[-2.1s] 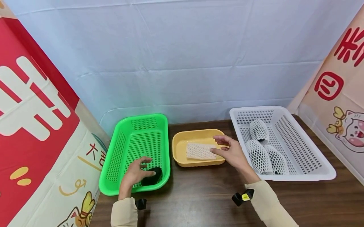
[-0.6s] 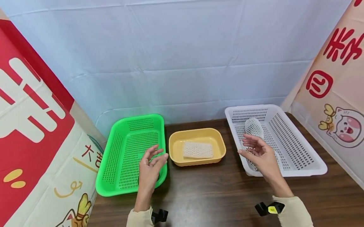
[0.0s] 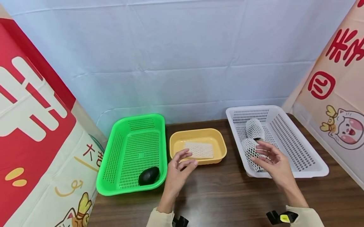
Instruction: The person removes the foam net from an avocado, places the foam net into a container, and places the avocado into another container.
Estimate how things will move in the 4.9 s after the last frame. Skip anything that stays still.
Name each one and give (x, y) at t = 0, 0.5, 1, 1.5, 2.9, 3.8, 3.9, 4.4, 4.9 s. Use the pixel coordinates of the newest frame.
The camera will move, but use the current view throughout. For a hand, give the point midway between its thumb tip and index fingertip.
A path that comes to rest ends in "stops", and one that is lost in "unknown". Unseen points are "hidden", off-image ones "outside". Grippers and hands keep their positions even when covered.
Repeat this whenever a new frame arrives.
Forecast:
left hand: (198, 155) (216, 160) (232, 165) (242, 170) (246, 168) (253, 162) (254, 162) (257, 161) (257, 161)
right hand: (260, 151) (264, 152) (271, 153) (274, 155) (275, 150) (270, 153) stops

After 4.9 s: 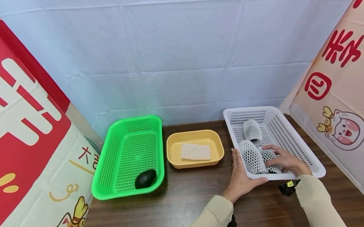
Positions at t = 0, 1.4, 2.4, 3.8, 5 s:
dark green avocado: (270, 160) (271, 158) (274, 155) (275, 151) (257, 156)
white foam net: (269, 159) (271, 158) (274, 155) (275, 151) (257, 157)
left hand: (254, 163) (254, 162) (248, 155) stops
right hand: (267, 157) (269, 153) (272, 147) (276, 143) (258, 152)

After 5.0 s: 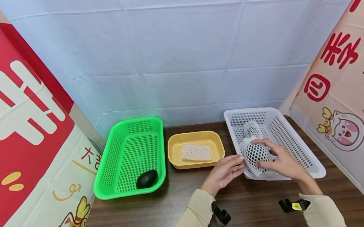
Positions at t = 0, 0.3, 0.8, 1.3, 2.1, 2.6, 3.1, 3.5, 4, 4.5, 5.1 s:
dark green avocado: (257, 156) (254, 159) (250, 162) (246, 164) (237, 161) (233, 164) (230, 166) (225, 170) (217, 177) (211, 184) (208, 193)
white foam net: (257, 156) (254, 160) (250, 163) (246, 164) (236, 161) (233, 164) (230, 166) (225, 170) (217, 177) (212, 184) (208, 193)
left hand: (246, 157) (247, 158) (248, 159) (244, 156) (234, 155) (231, 158) (225, 163) (220, 169) (212, 177) (208, 182) (205, 191)
right hand: (258, 152) (254, 155) (252, 158) (250, 156) (250, 156) (245, 161) (243, 164) (239, 170) (231, 175) (225, 183) (221, 191)

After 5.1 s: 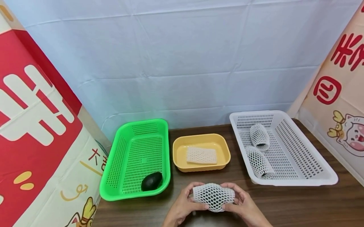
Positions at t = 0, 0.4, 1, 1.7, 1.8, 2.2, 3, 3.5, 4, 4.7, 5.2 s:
dark green avocado: (213, 197) (210, 203) (209, 206) (209, 206) (208, 206) (210, 206) (208, 206) stops
white foam net: (213, 197) (210, 203) (209, 206) (209, 206) (210, 206) (210, 206) (210, 206) (211, 207) (213, 208) (220, 209) (221, 208)
left hand: (210, 195) (208, 201) (207, 203) (195, 195) (196, 200) (198, 204) (204, 205) (206, 205) stops
right hand: (226, 195) (223, 200) (221, 203) (221, 202) (221, 202) (222, 202) (222, 202) (223, 203) (228, 205) (233, 202) (237, 202)

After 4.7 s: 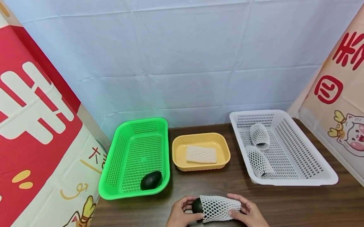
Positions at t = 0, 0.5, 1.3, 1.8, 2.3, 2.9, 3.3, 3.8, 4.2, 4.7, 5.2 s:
dark green avocado: (205, 207) (205, 206) (199, 201) (188, 188) (171, 179) (153, 174) (141, 170) (132, 168) (131, 171) (133, 175) (135, 177)
white foam net: (219, 208) (221, 207) (226, 202) (227, 188) (224, 173) (214, 158) (207, 152) (204, 151) (203, 150) stops
left hand: (204, 204) (206, 203) (199, 199) (188, 189) (173, 179) (155, 174) (146, 169) (138, 169) (137, 171) (138, 176) (140, 178)
right hand: (233, 201) (237, 201) (247, 196) (246, 187) (242, 175) (229, 158) (221, 151) (215, 148) (213, 146) (210, 148) (209, 147)

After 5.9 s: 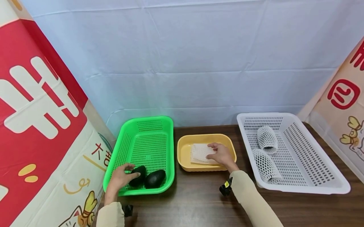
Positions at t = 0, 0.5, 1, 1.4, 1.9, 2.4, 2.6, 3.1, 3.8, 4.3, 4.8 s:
left hand: (142, 170) (140, 169) (142, 165) (146, 162) (164, 157) (186, 157) (193, 158) (212, 162) (234, 169) (247, 172) (254, 172)
right hand: (211, 151) (211, 152) (212, 149) (214, 150) (226, 149) (241, 150) (246, 150) (256, 153) (272, 156) (280, 159) (275, 159)

